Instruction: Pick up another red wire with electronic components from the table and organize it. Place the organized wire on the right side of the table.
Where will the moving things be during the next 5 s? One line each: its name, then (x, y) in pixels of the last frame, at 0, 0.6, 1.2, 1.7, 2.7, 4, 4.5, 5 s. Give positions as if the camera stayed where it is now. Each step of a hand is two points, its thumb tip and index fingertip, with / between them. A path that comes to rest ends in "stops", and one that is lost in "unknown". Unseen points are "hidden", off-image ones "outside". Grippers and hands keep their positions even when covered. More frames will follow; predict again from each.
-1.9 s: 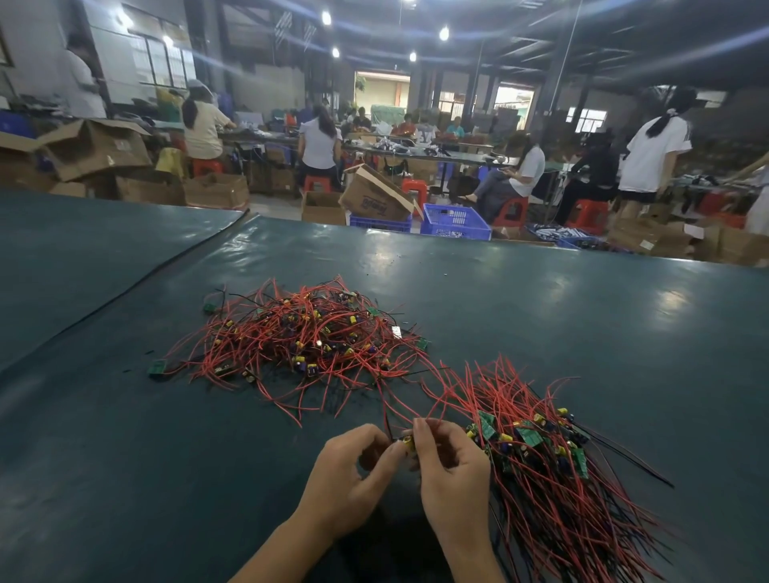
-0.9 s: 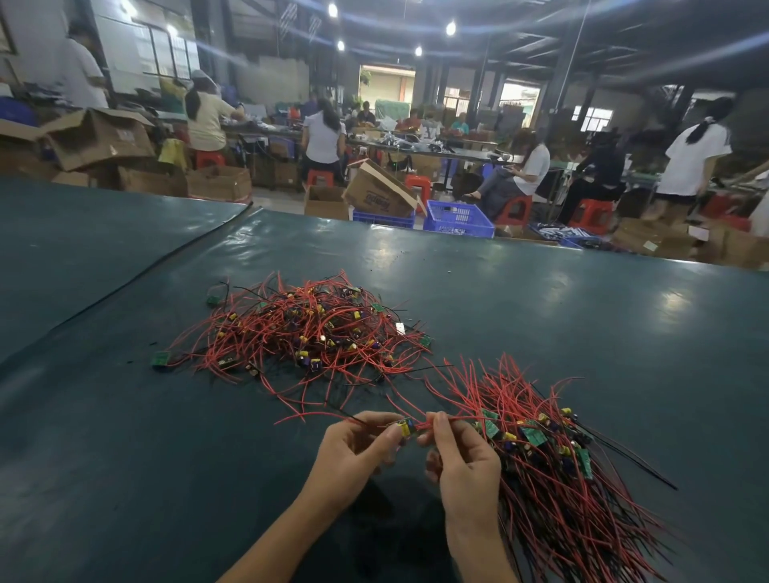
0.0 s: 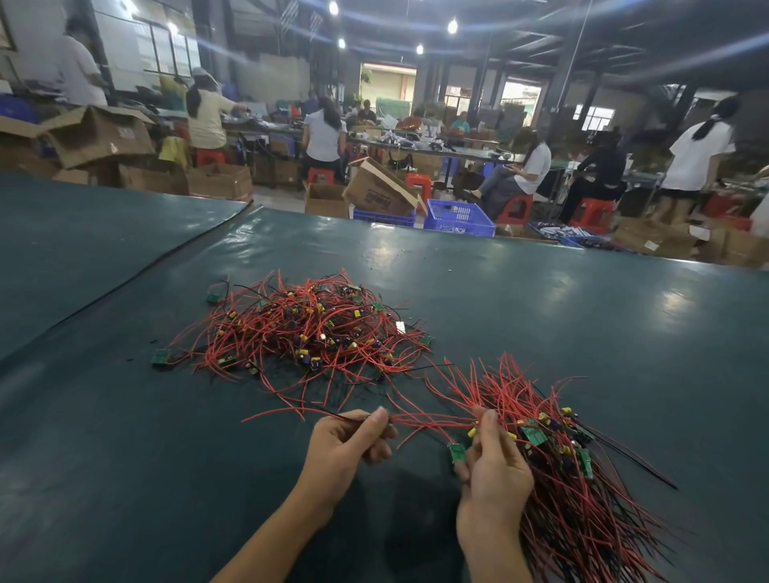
red wire with small circuit board: (384, 421) (396, 430) (368, 399) (352, 408) (386, 419) (370, 411) (427, 420) hidden
left hand: (390, 407)/(396, 440) (408, 420)/(406, 453) (368, 395)/(378, 417) (356, 384)/(367, 417) (405, 420)/(404, 439) (386, 411)/(395, 432) (394, 418)/(397, 441) (380, 405)/(385, 429)
right hand: (484, 410)/(466, 408) (450, 406)/(427, 411) (483, 404)/(456, 405) (450, 406)/(411, 422) (415, 414)/(395, 413) (453, 412)/(426, 423) (455, 417)/(425, 456) (508, 428)/(457, 435)

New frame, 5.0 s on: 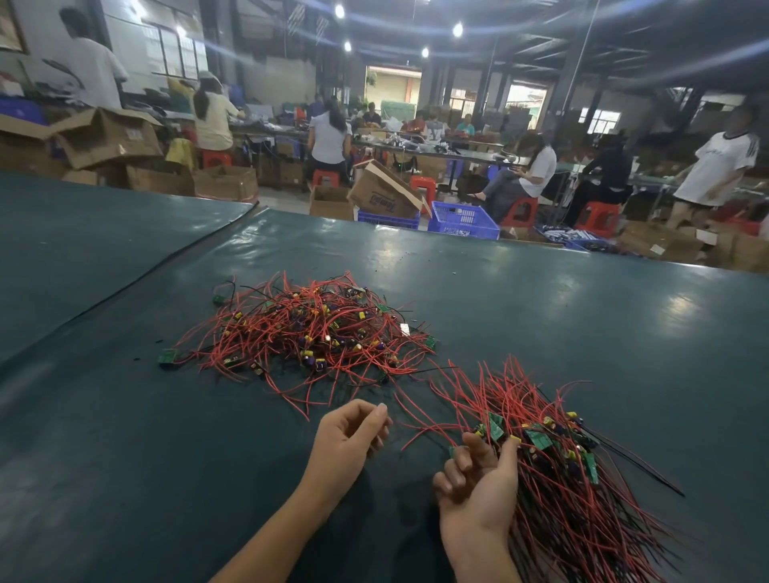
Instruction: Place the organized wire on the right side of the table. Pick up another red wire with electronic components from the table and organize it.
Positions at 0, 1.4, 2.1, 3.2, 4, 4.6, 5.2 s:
red wire with small circuit board: hidden (399, 416) (388, 382) (376, 406) (395, 409) (406, 436) (407, 445)
left hand: (385, 407)/(389, 430) (398, 441)/(399, 426) (373, 402)/(401, 411) (358, 394)/(368, 382) (383, 410)/(378, 417) (403, 435)/(386, 437) (417, 434)/(410, 461)
right hand: (513, 431)/(461, 438) (415, 421)/(383, 435) (404, 437)/(399, 416) (417, 437)/(406, 427) (449, 419)/(416, 401) (414, 419)/(398, 449) (414, 427)/(398, 443)

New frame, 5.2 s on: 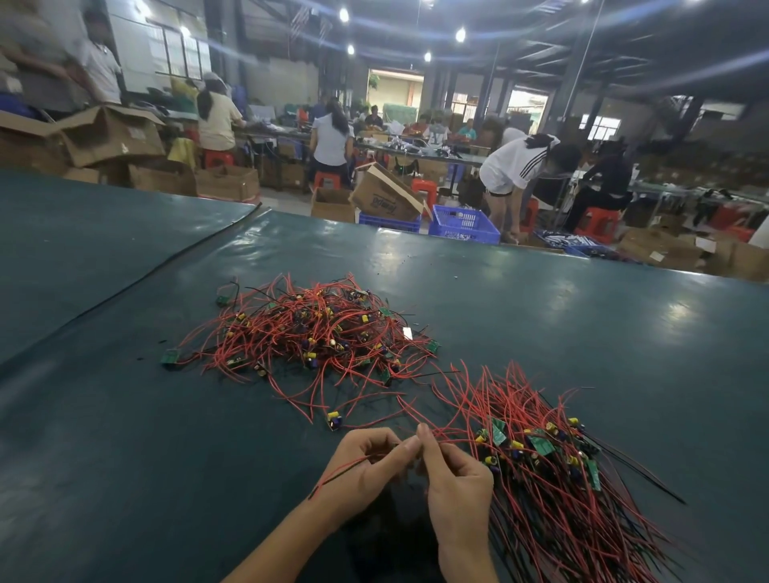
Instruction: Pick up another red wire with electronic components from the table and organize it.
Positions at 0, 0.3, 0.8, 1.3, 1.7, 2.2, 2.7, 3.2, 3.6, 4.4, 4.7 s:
red wire with small circuit board: (411, 450) (413, 453) (408, 452) (410, 447) (411, 450) (390, 431) (390, 439) (374, 414) (388, 447) (398, 443) (406, 440)
left hand: (421, 438)/(414, 465) (416, 438)/(408, 475) (413, 439)/(404, 470) (415, 430)/(405, 471) (415, 435)/(410, 471) (395, 419)/(392, 452) (416, 437)/(395, 465) (376, 395)/(383, 422) (403, 423)/(423, 436) (426, 430)/(422, 461) (411, 425)/(408, 467)
right hand: (418, 431)/(402, 447) (417, 426)/(402, 438) (487, 420)/(474, 421) (411, 427)/(399, 438) (462, 422)/(455, 428) (476, 418)/(461, 425) (420, 427)/(408, 430) (395, 442)/(394, 415) (409, 429)/(385, 443) (412, 433)/(403, 430) (420, 429)/(406, 423)

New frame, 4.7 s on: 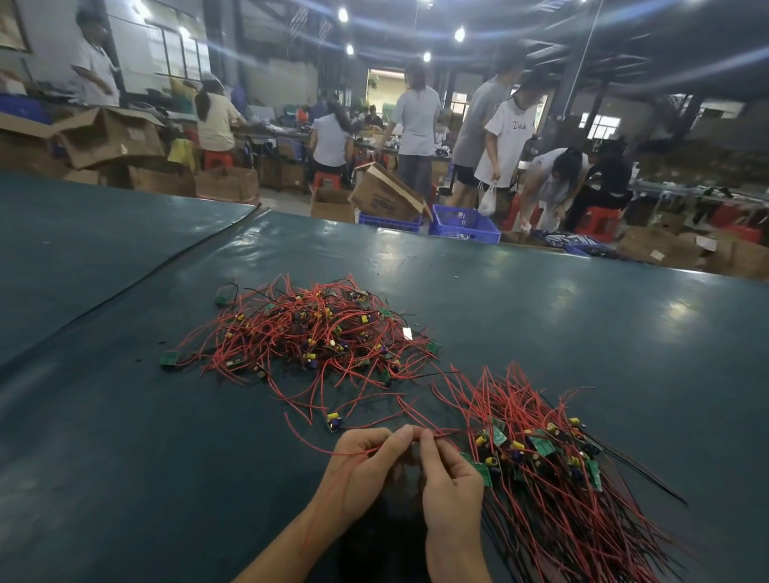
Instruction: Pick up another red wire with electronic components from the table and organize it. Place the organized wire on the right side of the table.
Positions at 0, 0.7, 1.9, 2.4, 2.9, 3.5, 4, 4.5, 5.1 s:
red wire with small circuit board: (406, 442) (407, 446) (404, 444) (402, 441) (426, 448) (461, 459) (468, 470) hidden hidden
red wire with small circuit board: hidden hidden hidden hidden hidden (339, 385) (397, 434) (441, 414) (411, 436)
left hand: (410, 427)/(408, 470) (408, 419)/(418, 460) (411, 427)/(414, 469) (367, 400)/(390, 438) (356, 399)/(359, 395) (344, 377)/(350, 387) (395, 450)/(403, 453) (375, 436)/(376, 406) (402, 449)/(400, 407)
right hand: (420, 430)/(406, 425) (416, 425)/(399, 435) (415, 438)/(417, 421) (393, 443)/(398, 439) (394, 453)/(398, 439) (398, 447)/(396, 434) (381, 462)/(394, 415) (423, 441)/(424, 418) (442, 421)/(430, 428)

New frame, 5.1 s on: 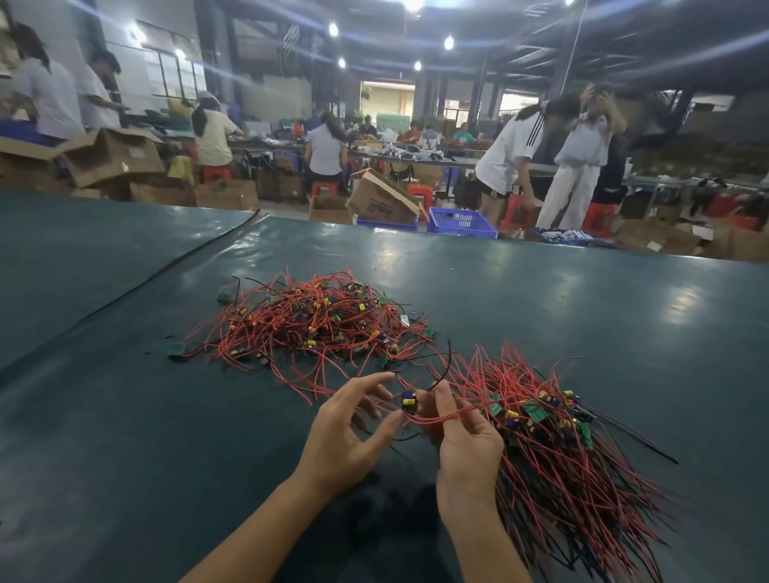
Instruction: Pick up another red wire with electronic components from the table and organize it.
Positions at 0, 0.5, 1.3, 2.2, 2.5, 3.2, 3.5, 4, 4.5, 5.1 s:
red wire with small circuit board: (408, 400) (411, 409) (400, 396) (402, 418) (379, 402) (384, 405) (375, 380) (355, 403) (402, 413) (400, 412)
left hand: (400, 411)/(397, 373) (402, 407)/(409, 387) (359, 382)/(402, 388) (408, 409)/(402, 437) (385, 395)/(380, 425) (395, 404)/(389, 425) (378, 389)/(377, 396) (380, 382)/(361, 412) (399, 420)/(409, 428) (400, 397)/(402, 445)
right hand: (437, 385)/(426, 392) (422, 397)/(414, 396) (420, 389)/(402, 396) (414, 398)/(393, 417) (483, 378)/(464, 383) (481, 382)/(459, 390) (487, 380)/(463, 386) (434, 386)/(399, 405) (414, 396)/(397, 404) (479, 385)/(463, 386)

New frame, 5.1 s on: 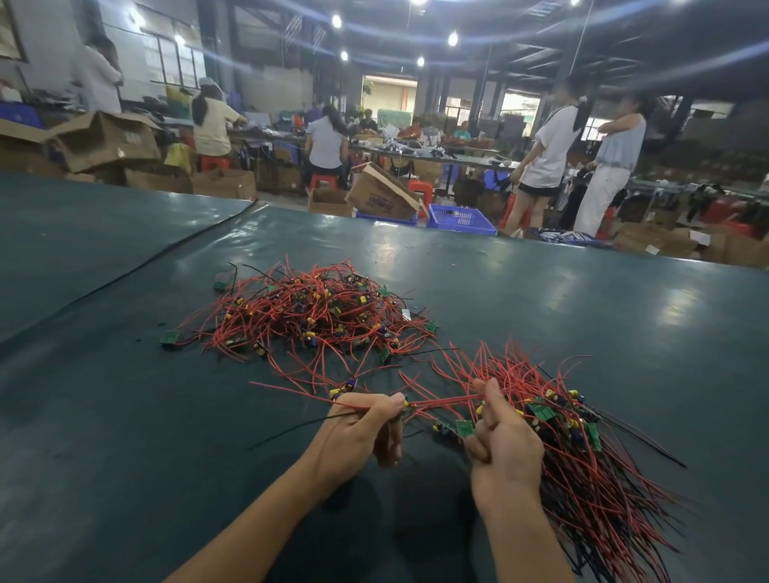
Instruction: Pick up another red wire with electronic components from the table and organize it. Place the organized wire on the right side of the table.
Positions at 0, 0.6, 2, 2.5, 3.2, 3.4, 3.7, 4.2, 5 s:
red wire with small circuit board: (402, 408) (406, 407) (425, 422) (504, 432) stops
red wire with small circuit board: hidden hidden hidden (341, 362) (405, 410) (400, 412) (402, 401) (406, 413) (404, 412)
left hand: (404, 392)/(404, 442) (410, 401)/(408, 445) (353, 404)/(351, 403) (351, 378)/(340, 368) (389, 413)/(399, 381) (394, 392)/(388, 370) (379, 379)/(386, 389) (410, 395)/(419, 428) (404, 386)/(413, 423)
right hand: (485, 381)/(468, 383) (422, 387)/(408, 398) (395, 408)/(397, 397) (419, 414)/(415, 418) (420, 390)/(401, 396) (413, 394)/(392, 400) (428, 389)/(411, 400) (414, 395)/(400, 395) (410, 389)/(399, 400)

